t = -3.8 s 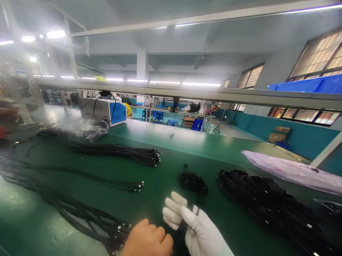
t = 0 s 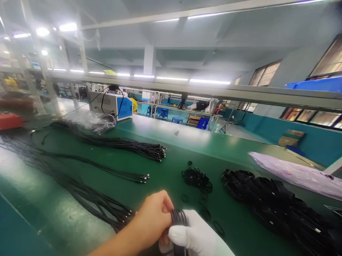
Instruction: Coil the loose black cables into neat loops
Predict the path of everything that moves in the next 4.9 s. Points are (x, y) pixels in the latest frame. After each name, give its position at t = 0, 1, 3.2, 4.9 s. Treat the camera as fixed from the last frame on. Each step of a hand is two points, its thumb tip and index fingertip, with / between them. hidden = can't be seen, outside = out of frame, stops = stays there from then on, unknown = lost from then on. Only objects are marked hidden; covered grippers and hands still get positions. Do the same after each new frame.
black cable: (179, 223) (178, 231) (196, 210) (188, 214)
left hand: (176, 220)/(172, 212) (167, 252)/(167, 248) (167, 230)/(177, 233) (182, 204)/(194, 197)
right hand: (172, 236)/(165, 243) (175, 219)/(169, 226) (185, 226)/(186, 213) (194, 203)/(175, 203)

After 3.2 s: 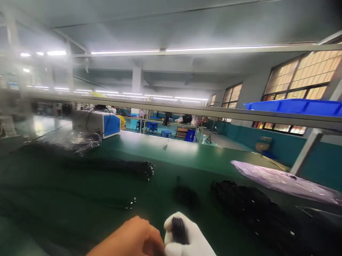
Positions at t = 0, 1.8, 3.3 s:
black cable: (180, 230) (171, 237) (161, 237)
left hand: outside (165, 225)/(177, 216) (150, 230)/(162, 227)
right hand: (168, 252)/(169, 236) (175, 223)/(158, 227) outside/(151, 238)

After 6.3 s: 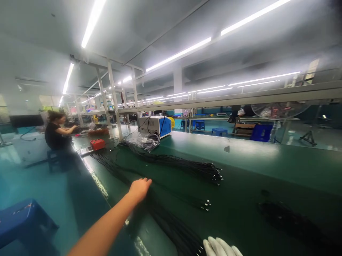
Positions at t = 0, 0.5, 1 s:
black cable: (149, 192) (153, 165) (222, 203)
left hand: (150, 189)/(150, 183) (154, 166)/(152, 162) (194, 182)/(200, 179)

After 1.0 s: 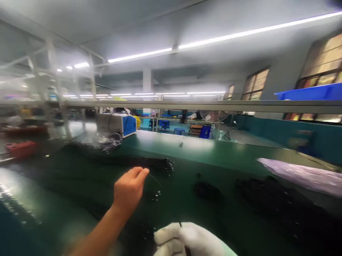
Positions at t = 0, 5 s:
black cable: (162, 189) (208, 238)
right hand: (181, 226)/(161, 238) (203, 215)/(195, 207)

